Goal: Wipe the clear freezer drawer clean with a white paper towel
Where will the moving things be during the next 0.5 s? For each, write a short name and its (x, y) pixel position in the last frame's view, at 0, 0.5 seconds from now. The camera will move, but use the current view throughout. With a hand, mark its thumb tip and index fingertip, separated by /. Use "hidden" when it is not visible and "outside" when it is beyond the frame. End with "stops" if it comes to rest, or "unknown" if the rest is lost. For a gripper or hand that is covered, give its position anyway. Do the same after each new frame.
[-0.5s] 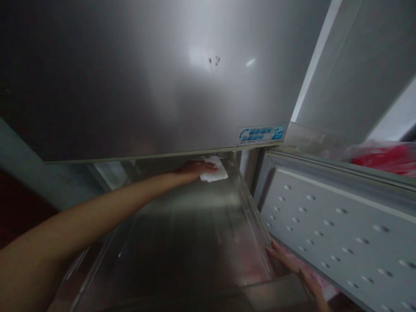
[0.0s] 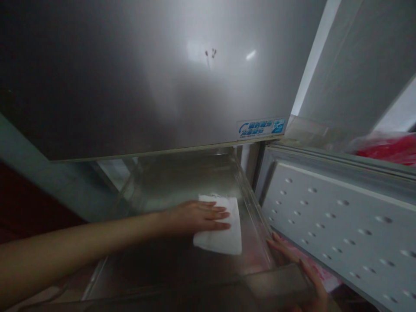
white paper towel: (218, 225) (216, 206)
left hand: (213, 225)/(228, 226) (210, 206)/(224, 212)

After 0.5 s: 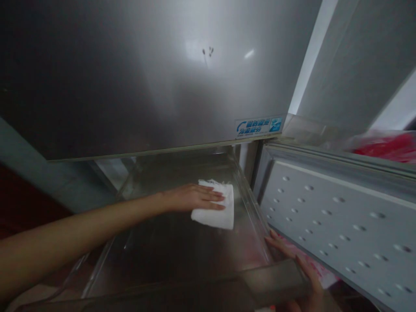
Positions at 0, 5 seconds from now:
white paper towel: (214, 205) (214, 170)
left hand: (208, 204)/(223, 210) (210, 173)/(220, 171)

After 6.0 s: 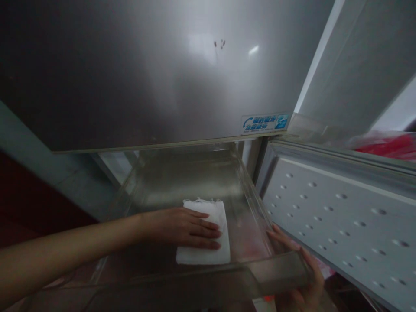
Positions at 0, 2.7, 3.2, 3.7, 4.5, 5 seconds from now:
white paper towel: (203, 232) (202, 217) (202, 201) (203, 168) (203, 177) (201, 171)
left hand: (201, 243)/(224, 254) (196, 220)/(214, 224) (195, 202)/(212, 211) (196, 171)/(211, 171) (196, 176)/(211, 182) (193, 173)/(209, 173)

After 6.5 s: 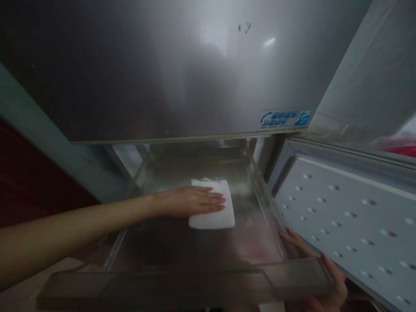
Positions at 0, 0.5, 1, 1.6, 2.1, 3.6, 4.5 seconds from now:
white paper towel: (212, 205) (213, 190) (211, 164) (209, 223) (211, 158) (211, 164) (212, 163)
left hand: (207, 209)/(223, 212) (206, 191)/(225, 200) (204, 165)/(219, 165) (203, 224)/(220, 237) (206, 158)/(219, 159) (206, 170)/(218, 167) (205, 165)/(219, 167)
right hand: (312, 302)/(321, 263) (310, 303)/(311, 255) (312, 301)/(321, 260) (312, 301)/(321, 262) (312, 301)/(322, 262) (311, 299)/(322, 260) (310, 301)/(314, 255)

